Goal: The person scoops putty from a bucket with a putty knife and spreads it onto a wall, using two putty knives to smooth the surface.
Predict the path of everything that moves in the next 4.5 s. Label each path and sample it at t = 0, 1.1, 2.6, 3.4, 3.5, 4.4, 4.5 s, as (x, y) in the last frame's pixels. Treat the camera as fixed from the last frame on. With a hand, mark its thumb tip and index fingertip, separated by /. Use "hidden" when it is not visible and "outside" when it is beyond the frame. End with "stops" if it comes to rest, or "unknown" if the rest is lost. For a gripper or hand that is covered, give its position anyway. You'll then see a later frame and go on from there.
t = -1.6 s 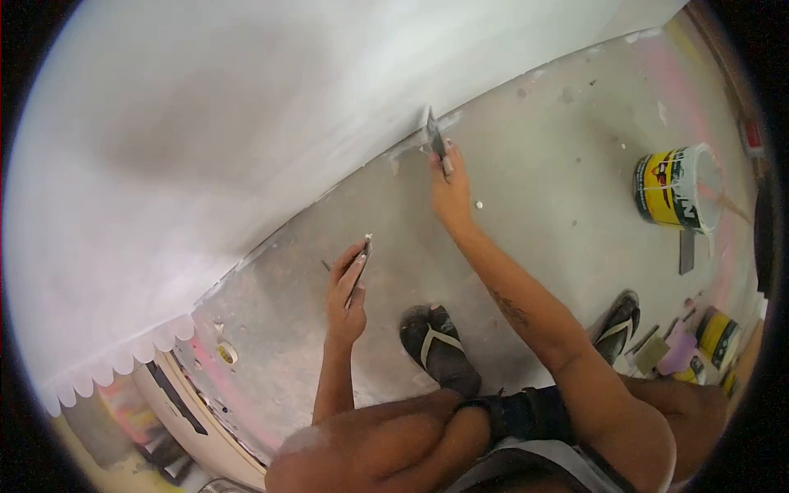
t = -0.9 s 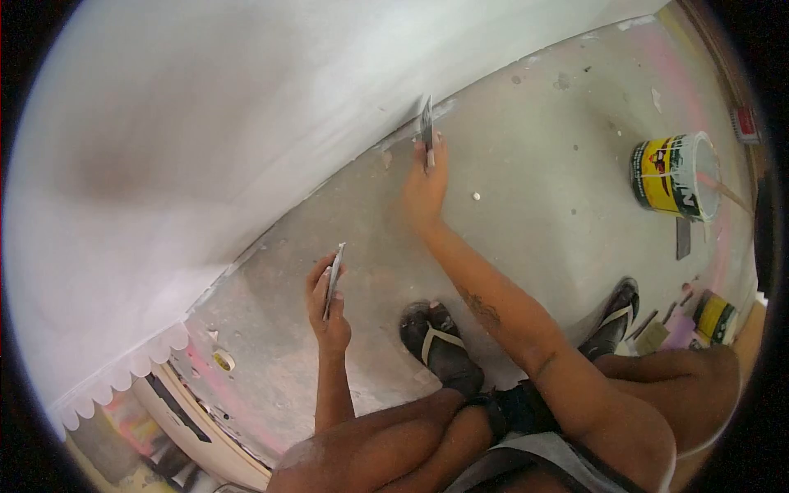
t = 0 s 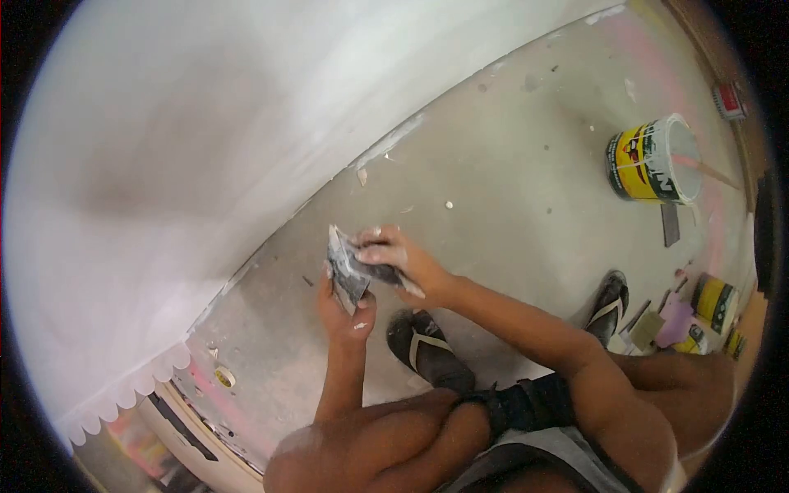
wide metal putty knife: (380, 266) (377, 206) hidden hidden hidden hidden hidden
wide metal putty knife: (346, 271) (353, 281) hidden hidden hidden (689, 413) (672, 441)
right hand: (383, 267)/(359, 246) (384, 226)/(375, 194) unknown

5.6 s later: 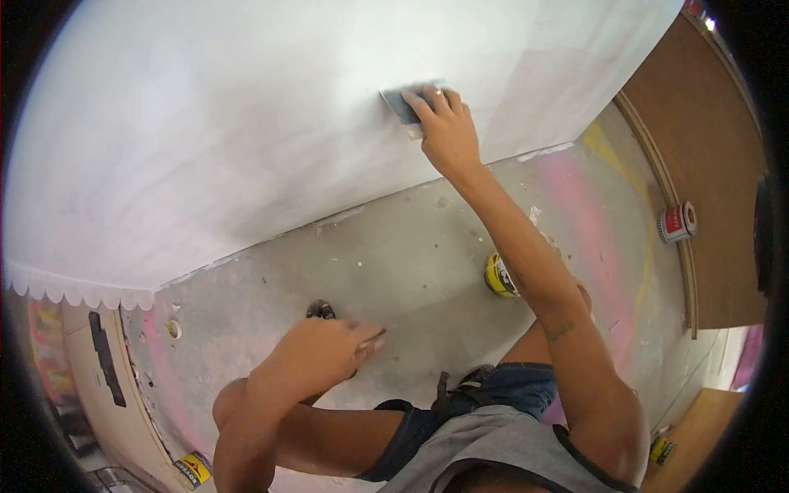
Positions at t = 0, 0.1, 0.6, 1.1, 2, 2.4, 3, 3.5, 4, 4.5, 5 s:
wide metal putty knife: (409, 106) (420, 127) (449, 241) (606, 246) (541, 294) (545, 319) (544, 264) (467, 361) (476, 335) (581, 311) (499, 321)
wide metal putty knife: (371, 338) (385, 296) (407, 286) (505, 335) (490, 371) (477, 376) (443, 393) (398, 321) (412, 305) (426, 350) (454, 339)
left hand: (369, 355)/(366, 342) (388, 326)/(387, 309) (374, 283)/(397, 250) (515, 344)/(513, 304) (475, 384)/(480, 351) (452, 375)/(468, 359) (422, 383)/(443, 394) (384, 332)/(401, 326) (383, 328)/(394, 312) (415, 365)/(417, 338) (418, 343)/(419, 327)
right hand: (433, 120)/(410, 91) (438, 149)/(418, 113) (444, 257)/(437, 219) (625, 252)/(619, 232) (553, 309)/(528, 303) (554, 328)/(555, 300) (570, 282)/(543, 258) (470, 372)/(466, 342) (482, 348)/(478, 335) (566, 321)/(570, 296) (495, 331)/(489, 319)

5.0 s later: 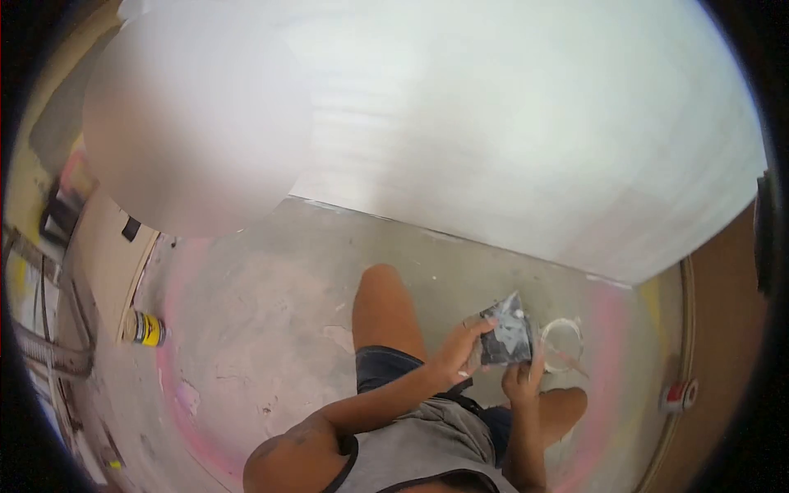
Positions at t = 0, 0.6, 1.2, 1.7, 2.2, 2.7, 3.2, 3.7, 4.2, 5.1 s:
wide metal putty knife: (533, 348) (553, 352) (548, 350) (538, 339) (509, 351) (540, 347) (559, 340) (547, 352) (595, 360) (602, 330)
wide metal putty knife: (504, 334) (506, 337) (503, 345) (519, 343) (482, 345) (490, 312) (505, 325) (487, 319) (475, 308) (538, 317)
left hand: (483, 319)/(484, 315) (489, 322)/(498, 332) (491, 333)/(504, 343) (501, 337)/(511, 324) (494, 362)/(500, 337) (478, 316)/(482, 318) (492, 309)/(504, 312) (489, 316)/(485, 322) (462, 305)/(472, 314) (532, 323)/(545, 324)
right hand: (526, 353)/(526, 343) (531, 361)/(536, 349) (553, 351)/(543, 344) (519, 362)/(533, 351) (511, 364)/(514, 349) (542, 353)/(538, 349) (543, 346)/(544, 337) (564, 358)/(557, 359) (594, 367)/(589, 367) (597, 343)/(593, 339)

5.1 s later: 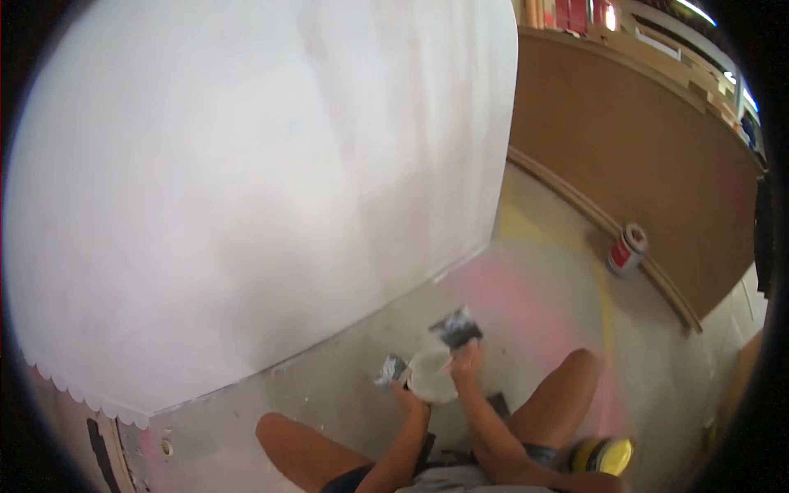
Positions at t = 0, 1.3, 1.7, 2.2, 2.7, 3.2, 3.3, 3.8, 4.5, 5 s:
wide metal putty knife: (457, 329) (476, 313) (490, 295) (544, 269) (558, 248) (505, 304) (501, 308) (529, 294) (507, 294) (548, 283)
wide metal putty knife: (392, 370) (414, 347) (438, 354) (469, 315) (455, 343) (454, 374) (452, 383) (466, 342) (463, 339) (504, 298)
yellow and black putty bucket with stirring stick: (434, 375) (451, 352) (468, 341) (511, 301) stops
left hand: (390, 380)/(407, 368) (413, 356)/(427, 342) (434, 357)/(443, 346) (471, 322)/(477, 318) (451, 347)/(455, 344) (445, 383)/(447, 382) (445, 392)/(447, 391) (455, 338)/(462, 336) (451, 334)/(457, 333) (485, 292)/(495, 293)
right hand: (462, 344)/(459, 341) (477, 328)/(483, 320) (500, 303)/(491, 307) (558, 272)/(544, 278) (562, 253)/(562, 254) (510, 306)/(511, 307) (505, 310)/(506, 310) (537, 297)/(542, 295) (517, 299)/(513, 294) (553, 292)/(547, 279)

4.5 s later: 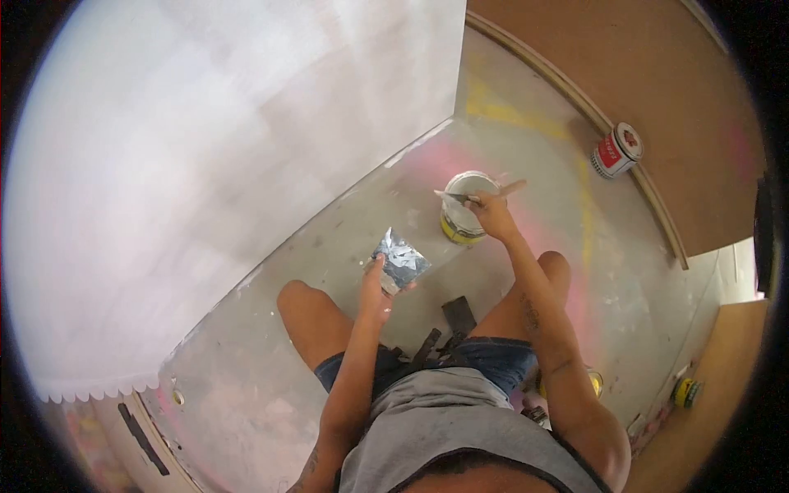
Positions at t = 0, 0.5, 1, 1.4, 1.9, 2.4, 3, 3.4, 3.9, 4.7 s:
wide metal putty knife: (457, 198) (487, 227) (498, 218) (357, 257) (283, 281) (297, 182) (301, 202) (182, 233) hidden hidden
wide metal putty knife: (398, 260) (441, 217) (387, 251) (288, 267) (249, 262) (206, 269) (202, 248) (161, 252) (216, 289) (240, 295)
left hand: (382, 256)/(392, 250) (414, 210)/(429, 209) (344, 244)/(384, 223) (288, 284)/(291, 256) (208, 243)/(241, 234) (170, 259)/(199, 243) (169, 257)/(193, 233) (179, 256)/(151, 214) (229, 300)/(223, 264) (243, 306)/(247, 281)
right hand: (470, 206)/(466, 198) (497, 238)/(485, 223) (504, 235)/(498, 219) (379, 258)/(375, 238) (270, 295)/(241, 265) (289, 223)/(289, 179) (294, 229)/(313, 212) (189, 210)/(185, 208) unknown

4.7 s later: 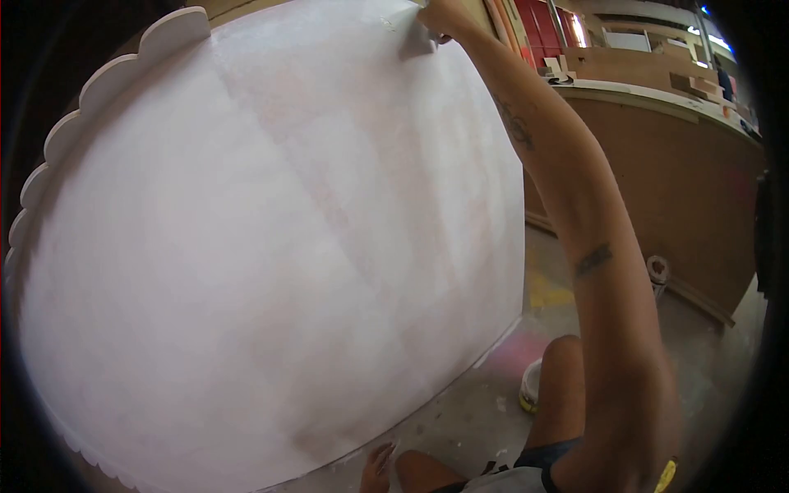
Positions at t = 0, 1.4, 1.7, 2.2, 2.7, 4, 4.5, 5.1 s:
wide metal putty knife: (428, 25) (257, 67) (373, 420) (385, 366) (401, 307) (231, 63) (241, 58) (232, 69)
wide metal putty knife: (387, 454) (381, 421) (355, 391) (331, 405) (359, 420) (394, 405) (398, 414) (404, 405)
left hand: (388, 461)/(394, 444) (370, 432)/(374, 416) (321, 399)/(339, 382) (337, 423)/(316, 394) (362, 433)/(362, 408) (402, 415)/(393, 391) (405, 413)/(397, 398) (409, 404)/(403, 390)
right hand: (422, 14)/(427, 19) (275, 84)/(270, 68) (379, 417)/(347, 422) (398, 360)/(387, 342) (415, 318)/(395, 299) (254, 34)/(216, 49) (267, 27)/(227, 44) (264, 38)/(221, 53)

